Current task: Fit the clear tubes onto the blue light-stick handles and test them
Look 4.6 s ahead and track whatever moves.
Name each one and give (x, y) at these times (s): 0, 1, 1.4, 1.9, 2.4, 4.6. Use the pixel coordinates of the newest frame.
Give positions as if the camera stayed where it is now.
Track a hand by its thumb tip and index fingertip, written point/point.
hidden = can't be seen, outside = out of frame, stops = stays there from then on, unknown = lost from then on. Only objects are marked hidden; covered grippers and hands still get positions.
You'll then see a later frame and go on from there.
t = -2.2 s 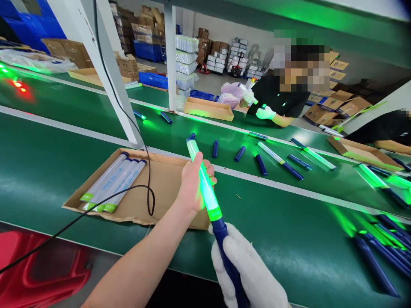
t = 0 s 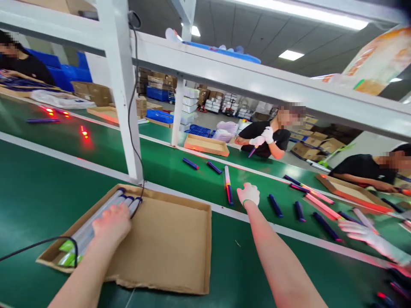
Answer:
clear tube with green collar: hidden (210, 227) (206, 228) (208, 229) (208, 229) (234, 198)
blue light-stick handle: hidden outside (233, 307) outside outside (244, 243)
left hand: (130, 217)/(130, 218) (202, 201)/(206, 209) (215, 201)/(207, 209) (213, 203)/(207, 211) (215, 207)/(209, 212) (217, 219)/(214, 207)
right hand: (238, 188)/(242, 186) (233, 307)/(221, 291) (233, 303)/(221, 296) (228, 306)/outside (226, 306)/outside (232, 212)/(233, 213)

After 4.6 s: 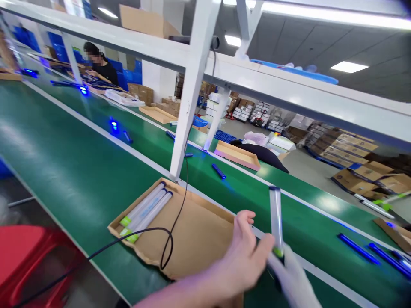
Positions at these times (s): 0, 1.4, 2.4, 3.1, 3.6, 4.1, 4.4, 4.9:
clear tube with green collar: (276, 221) (394, 264) stops
blue light-stick handle: (277, 274) hidden (397, 286) stops
clear tube with green collar: (151, 216) (151, 184) (248, 229) (253, 228) (264, 233) (274, 237) (245, 189) (263, 196)
blue light-stick handle: (219, 172) (252, 198) outside (269, 304) (272, 300) (275, 297) (263, 208) (287, 223)
clear tube with green collar: (144, 212) (144, 212) (144, 212) (144, 212) (144, 212) (144, 212) (157, 199) (167, 175)
blue light-stick handle: hidden hidden hidden (232, 193) (232, 193) (232, 193) (232, 193) (263, 214)
left hand: (267, 241)/(258, 226) (152, 180)/(148, 184) (257, 215)/(243, 218) (267, 216)/(256, 222) unknown
right hand: (267, 234)/(267, 236) (248, 200)/(251, 199) outside (251, 306)/(246, 290) unknown

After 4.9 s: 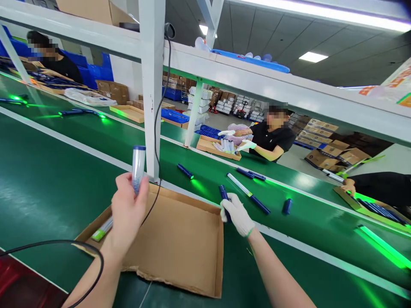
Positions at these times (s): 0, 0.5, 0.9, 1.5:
clear tube with green collar: (137, 178) (222, 212) (224, 218) (304, 282)
blue light-stick handle: (225, 202) (259, 281) (252, 279) (329, 257)
left hand: (152, 179)/(142, 179) (228, 199)/(223, 203) (238, 208)/(227, 214) (318, 292)/(295, 268)
right hand: (221, 198)/(220, 200) (240, 277)/(231, 263) outside/(236, 290) (235, 242)/(231, 238)

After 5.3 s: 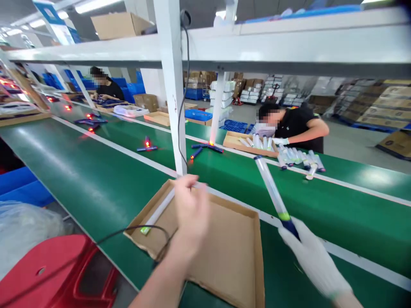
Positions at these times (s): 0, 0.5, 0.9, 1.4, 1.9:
clear tube with green collar: (272, 188) (344, 192) stops
blue light-stick handle: (292, 232) (388, 224) stops
clear tube with green collar: (159, 211) (199, 222) (240, 234) (293, 248) (280, 242)
right hand: (279, 225)/(281, 219) (330, 215)/(336, 211) outside outside outside

